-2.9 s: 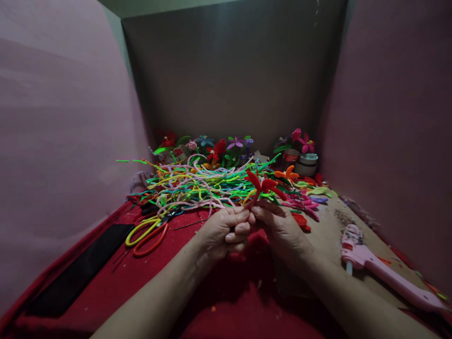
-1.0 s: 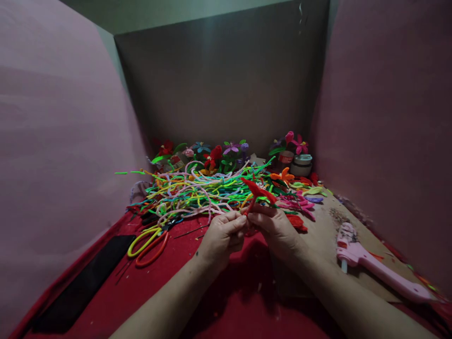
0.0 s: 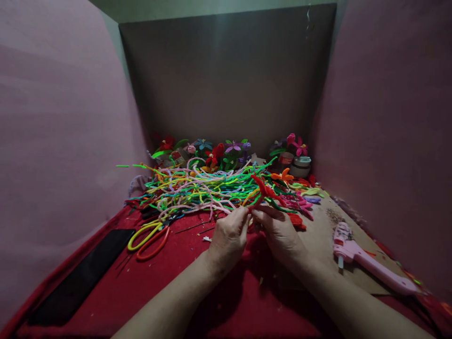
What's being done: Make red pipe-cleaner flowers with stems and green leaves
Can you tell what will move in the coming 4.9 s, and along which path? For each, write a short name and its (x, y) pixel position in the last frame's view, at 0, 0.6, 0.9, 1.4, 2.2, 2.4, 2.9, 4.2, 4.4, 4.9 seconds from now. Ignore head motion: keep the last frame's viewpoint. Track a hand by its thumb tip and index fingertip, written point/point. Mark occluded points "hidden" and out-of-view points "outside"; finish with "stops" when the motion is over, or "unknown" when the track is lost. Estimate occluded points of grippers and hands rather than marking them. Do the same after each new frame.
left hand: (250, 218)/(256, 221) (255, 212)/(250, 224) (254, 215)/(253, 222) (251, 216)/(252, 219) (254, 212)/(254, 220) (255, 214)/(256, 221) (247, 216)/(255, 222) (251, 218)/(252, 212) stops

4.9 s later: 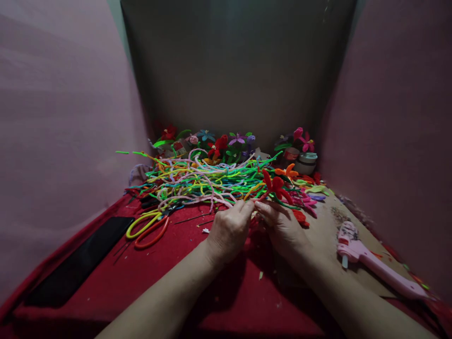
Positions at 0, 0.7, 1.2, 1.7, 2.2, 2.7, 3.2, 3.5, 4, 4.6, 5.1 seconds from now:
left hand: (252, 214)/(256, 209) (256, 207)/(254, 213) (257, 209)/(252, 214) (252, 211)/(253, 211) (252, 207)/(257, 211) (255, 204)/(254, 210) (252, 213)/(257, 216) (252, 206)/(254, 213) (255, 209)/(254, 214) (257, 210)/(259, 219) (251, 212)/(255, 208)

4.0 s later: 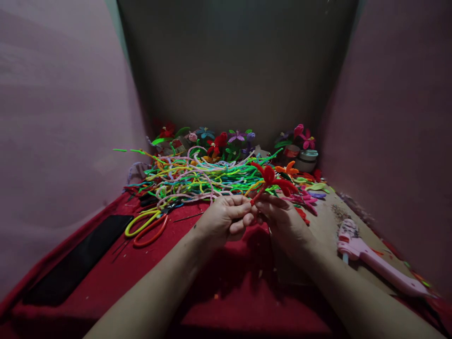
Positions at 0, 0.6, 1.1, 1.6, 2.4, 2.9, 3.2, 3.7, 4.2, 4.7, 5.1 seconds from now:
red pipe-cleaner flower with stem: (269, 179) (269, 179) (269, 182) (268, 181) (268, 176) (272, 183) (271, 182) (273, 182) (354, 140) (380, 144) (379, 146)
small roll of clear tape: hidden hidden (254, 214) (252, 215) (253, 216) (254, 217) (253, 218) (281, 202) (317, 182) (331, 176) (333, 177)
left hand: (255, 207)/(254, 212) (257, 208)/(259, 217) (251, 210)/(255, 206) (251, 207)/(256, 209) (257, 202)/(252, 208) (253, 209)/(257, 212) (252, 206)/(255, 212) (258, 204)/(260, 214) (242, 191)/(242, 202) (278, 198)/(281, 200) (281, 196)/(285, 197)
right hand: (258, 205)/(255, 201) (259, 206)/(255, 202) (258, 205)/(255, 198) (256, 204)/(256, 202) (255, 206)/(252, 204) (255, 203)/(255, 204) (254, 205)/(252, 203) (260, 204)/(259, 200) (321, 165)/(316, 164) (343, 161)/(339, 161) (345, 160)/(341, 160)

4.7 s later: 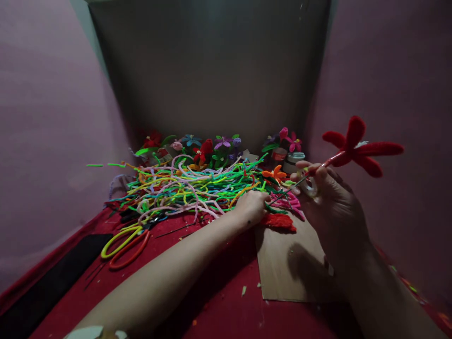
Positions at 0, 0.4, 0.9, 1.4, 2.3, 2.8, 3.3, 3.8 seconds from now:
red pipe-cleaner flower with stem: (351, 152) (352, 153) (342, 156) (274, 181) (268, 192) stops
dark green pipe-cleaner leaf: (275, 207) (277, 199) (267, 192) (238, 181) (248, 189) (243, 190) (249, 188) (248, 192)
small roll of clear tape: (308, 186) (311, 186) (304, 188) (267, 212) hidden hidden hidden hidden
left hand: (265, 206)/(268, 207) (268, 204)/(272, 203) (264, 197)/(263, 200) (245, 196)/(240, 186) (247, 215)/(257, 214) (247, 217)/(254, 204) (247, 212)/(246, 209) (246, 220)/(249, 218)
right hand: (318, 170)/(314, 169) (321, 168)/(318, 167) (313, 171)/(313, 171) (263, 198)/(260, 197) (250, 213)/(251, 209) (250, 214)/(252, 213) (252, 214)/(252, 214) (249, 215)/(251, 208)

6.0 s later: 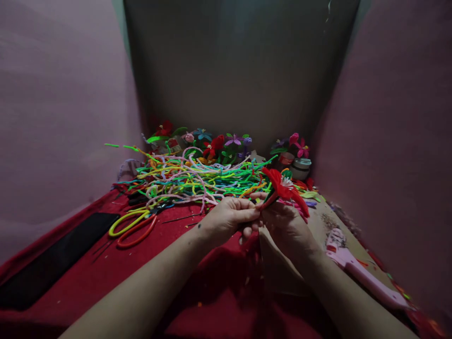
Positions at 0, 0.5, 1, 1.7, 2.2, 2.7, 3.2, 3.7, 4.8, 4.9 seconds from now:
red pipe-cleaner flower with stem: (280, 190) (278, 186) (283, 187) (278, 183) (282, 183) (282, 191) (280, 182) (281, 181) (279, 184) (278, 184)
dark green pipe-cleaner leaf: (272, 194) (279, 195) (300, 203) (284, 197) (281, 186) (273, 186) (265, 180) (267, 183) (279, 194) (280, 196)
left hand: (263, 211)/(260, 222) (256, 211)/(259, 217) (264, 218)/(261, 225) (255, 209)/(257, 218) (262, 212)/(256, 220) (255, 211)/(257, 215) (262, 208)/(256, 215) (264, 208)/(262, 218) (258, 213)/(262, 211) (255, 212)/(259, 213)
right hand: (261, 210)/(258, 202) (262, 208)/(258, 201) (264, 212)/(259, 203) (264, 208)/(257, 212) (263, 212)/(257, 202) (260, 208)/(256, 209) (261, 206)/(259, 205) (263, 208)/(260, 208) (262, 205)/(255, 205) (264, 206)/(256, 211)

